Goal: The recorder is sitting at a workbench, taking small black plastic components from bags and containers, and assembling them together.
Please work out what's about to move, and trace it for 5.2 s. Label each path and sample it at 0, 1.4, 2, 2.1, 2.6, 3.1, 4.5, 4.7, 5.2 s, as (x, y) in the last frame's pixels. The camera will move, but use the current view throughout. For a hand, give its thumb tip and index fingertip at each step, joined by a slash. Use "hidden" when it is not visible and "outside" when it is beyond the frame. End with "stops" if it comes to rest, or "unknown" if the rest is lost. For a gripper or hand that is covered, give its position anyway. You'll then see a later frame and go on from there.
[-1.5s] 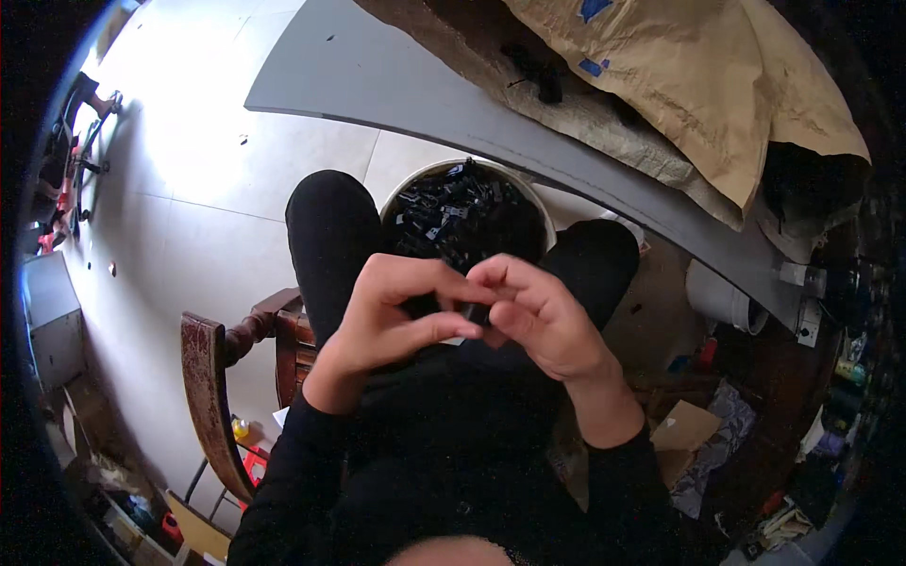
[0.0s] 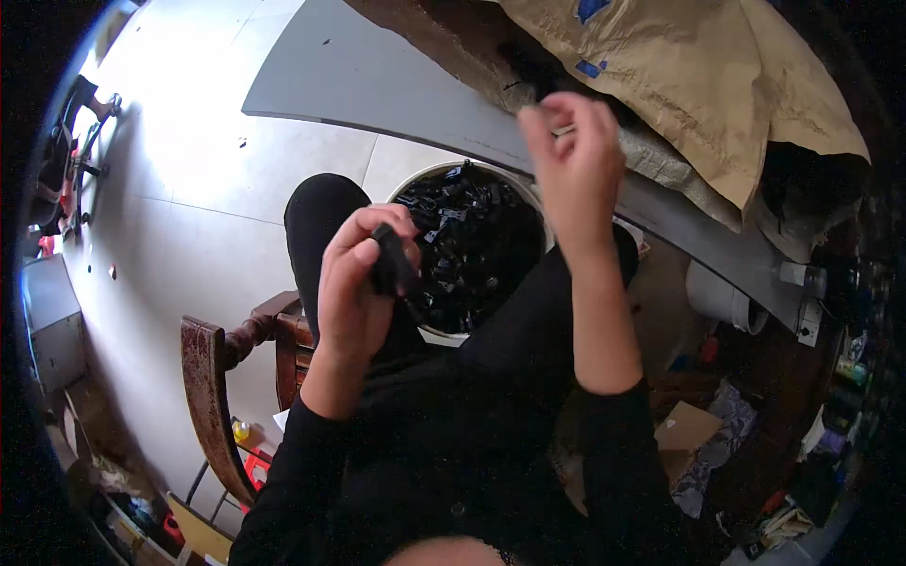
black plastic part with stem: (555, 96) (480, 295) (468, 351) (465, 366) hidden hidden hidden hidden hidden
black plastic part with stem: (521, 59) (521, 59) (521, 59) (521, 59) (531, 63) (449, 271) (467, 303) (474, 311) (463, 362)
left hand: (375, 242)/(405, 244) (477, 317)/(478, 281) (460, 362)/(456, 333) (455, 378)/(453, 351) (477, 276)/(484, 245) (448, 279)/(449, 241) (461, 329)/(469, 289) (460, 338)/(462, 297) (452, 382)/(456, 349)
right hand: (522, 123)/(544, 112) (505, 274)/(487, 282) (483, 345)/(463, 340) (474, 369)/(455, 363) (523, 109)/(519, 83) (483, 281)/(483, 253) (482, 302)/(472, 289) (529, 287)/(466, 296) (470, 358)/(443, 343)

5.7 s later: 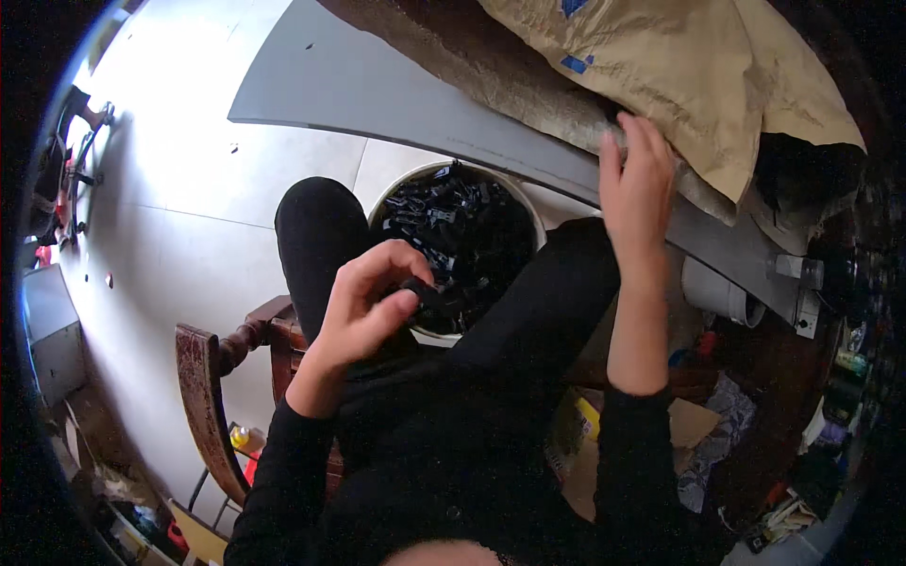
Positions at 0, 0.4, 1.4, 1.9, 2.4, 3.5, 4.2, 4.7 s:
large brown paper sack with blue tape: (630, 74) (630, 74) (630, 74) (630, 74) (630, 74) (630, 74) (583, 28) (634, 29)
black plastic part with stem: (617, 122) (540, 127) (463, 281) (456, 297) (453, 343) (451, 319) hidden hidden
left hand: (427, 297)/(429, 288) (428, 249)/(446, 265) (460, 293)/(460, 259) (457, 317)/(448, 268) (447, 367)/(442, 334) (453, 349)/(446, 325) (486, 289)/(508, 245) unknown
right hand: (605, 135)/(618, 119) (528, 142)/(535, 114) (474, 265)/(484, 271) (501, 260)/(456, 269) (460, 342)/(447, 318) (477, 311)/(467, 285) (627, 73)/(635, 62) (537, 97)/(543, 52)

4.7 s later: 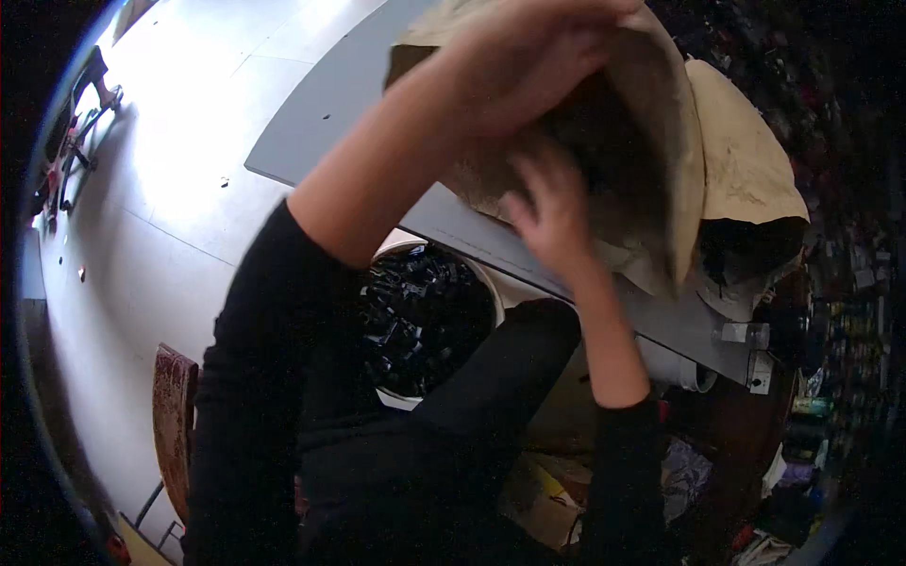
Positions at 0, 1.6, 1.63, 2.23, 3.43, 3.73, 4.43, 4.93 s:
large brown paper sack with blue tape: (602, 141) (620, 127) (612, 131) (613, 224) stops
clump of black plastic parts: hidden hidden hidden hidden (703, 232) (702, 267) (698, 292) (698, 292)
left hand: (615, 9)/(631, 3) outside outside (445, 294)/(461, 272) (469, 378)/(480, 362) (474, 388)/(483, 377) (463, 398)/(473, 387) (476, 396)/(488, 388)

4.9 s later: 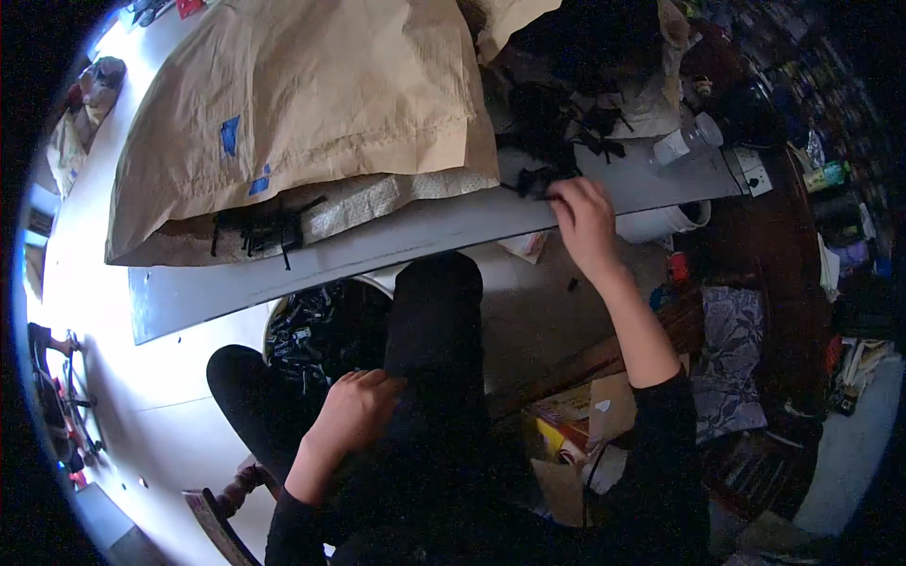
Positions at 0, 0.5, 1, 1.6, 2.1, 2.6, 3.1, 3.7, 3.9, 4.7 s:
black plastic part with stem: (538, 183) (589, 167) (425, 379) (418, 451) (420, 393) (430, 386) (380, 384) hidden hidden hidden
black plastic part with stem: hidden (514, 188) (514, 188) (514, 188) (514, 188) (514, 188) (507, 184) (419, 381) (419, 379) (340, 405)
left hand: (391, 401)/(399, 387) (447, 355)/(455, 327) (430, 397)/(424, 364) (413, 464)/(423, 436) (417, 405)/(419, 373) (425, 395)/(429, 361) (380, 343)/(391, 347) (427, 397)/(422, 366) (420, 394)/(414, 364) (334, 405)/(317, 373)
right hand: (560, 202)/(555, 188) (578, 179)/(578, 172) (458, 357)/(450, 358) (423, 460)/(421, 446) (447, 409)/(458, 354) (439, 374)/(436, 365) (503, 208)/(508, 193) (435, 384)/(433, 366) (427, 375)/(427, 365) (339, 366)/(327, 375)

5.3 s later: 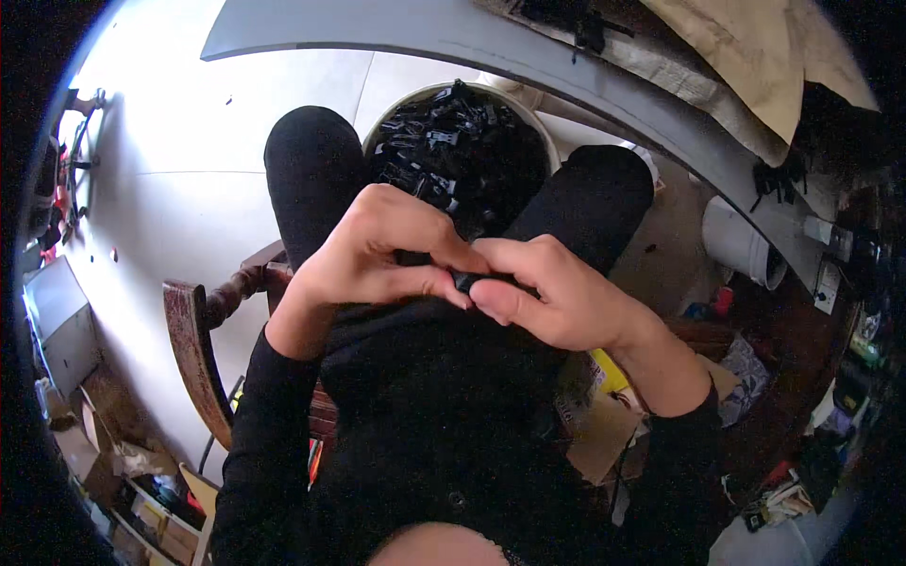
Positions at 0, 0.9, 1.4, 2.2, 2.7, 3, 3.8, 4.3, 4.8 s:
black plastic part with stem: (466, 282) (454, 233) (461, 260) (463, 224) (481, 227) (473, 186) hidden hidden hidden
black plastic part with stem: hidden hidden hidden hidden hidden (585, 32) (610, 51) (645, 107) (512, 210)
black plastic part with stem: hidden hidden hidden hidden hidden (549, 10) (549, 10) (547, 37) (533, 41)
left hand: (460, 297)/(467, 263) (446, 235)/(463, 223) (456, 295)/(458, 259) (456, 248)/(454, 217) (468, 258)/(483, 221) (463, 205)/(474, 177) (559, 120)/(590, 67) (565, 99)/(575, 46) (518, 241)/(530, 186)
right hand: (472, 292)/(464, 290) (499, 245)/(474, 265) (483, 258)/(466, 249) (494, 255)/(523, 186) (494, 234)/(501, 223) (508, 166)/(512, 161) (609, 56)/(627, 27) (670, 91)/(659, 100) (547, 242)/(539, 187)

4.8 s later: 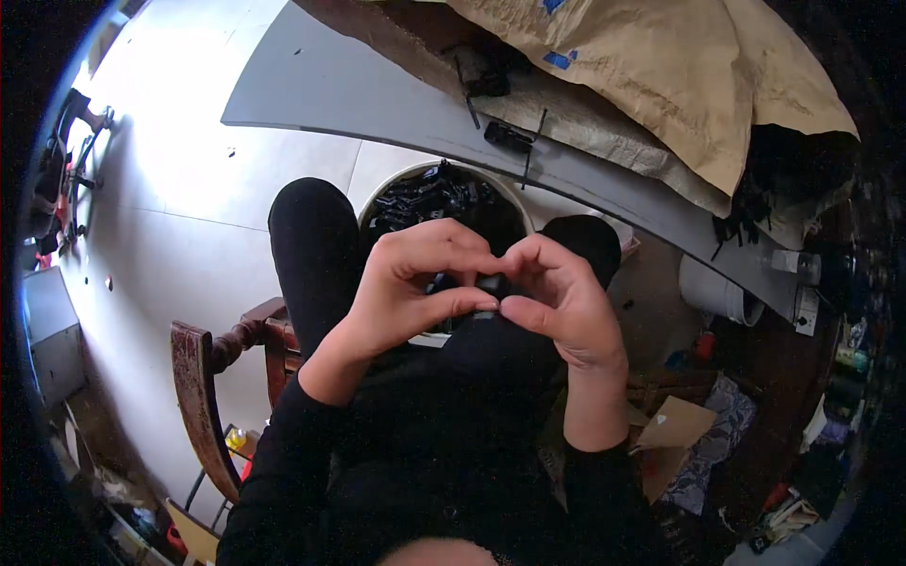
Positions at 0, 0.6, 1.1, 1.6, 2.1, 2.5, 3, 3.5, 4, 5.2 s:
black plastic part with stem: (488, 287) (479, 310) (470, 350) (443, 405) hidden hidden hidden hidden hidden hidden
black plastic part with stem: (508, 137) (508, 137) (508, 137) (508, 137) (508, 137) (438, 292) (445, 319) (449, 331) (438, 377) hidden
black plastic part with stem: (487, 86) (487, 86) (487, 86) (487, 86) (487, 86) (487, 86) (487, 86) (487, 86) (487, 86) (439, 316)
left hand: (494, 311)/(503, 267) (484, 329)/(476, 301) (461, 359)/(458, 332) (435, 416)/(422, 393) (430, 290)/(435, 237) (433, 295)/(442, 260) (448, 336)/(452, 303) (450, 348)/(452, 306) (434, 390)/(436, 359) (430, 320)/(419, 293)
right hand: (515, 312)/(510, 266) (501, 302)/(496, 287) (483, 307)/(454, 328) (446, 401)/(436, 401) (509, 195)/(523, 169) (465, 299)/(452, 276) (458, 334)/(471, 309) (469, 307)/(458, 312) (448, 369)/(434, 362) (497, 290)/(459, 287)

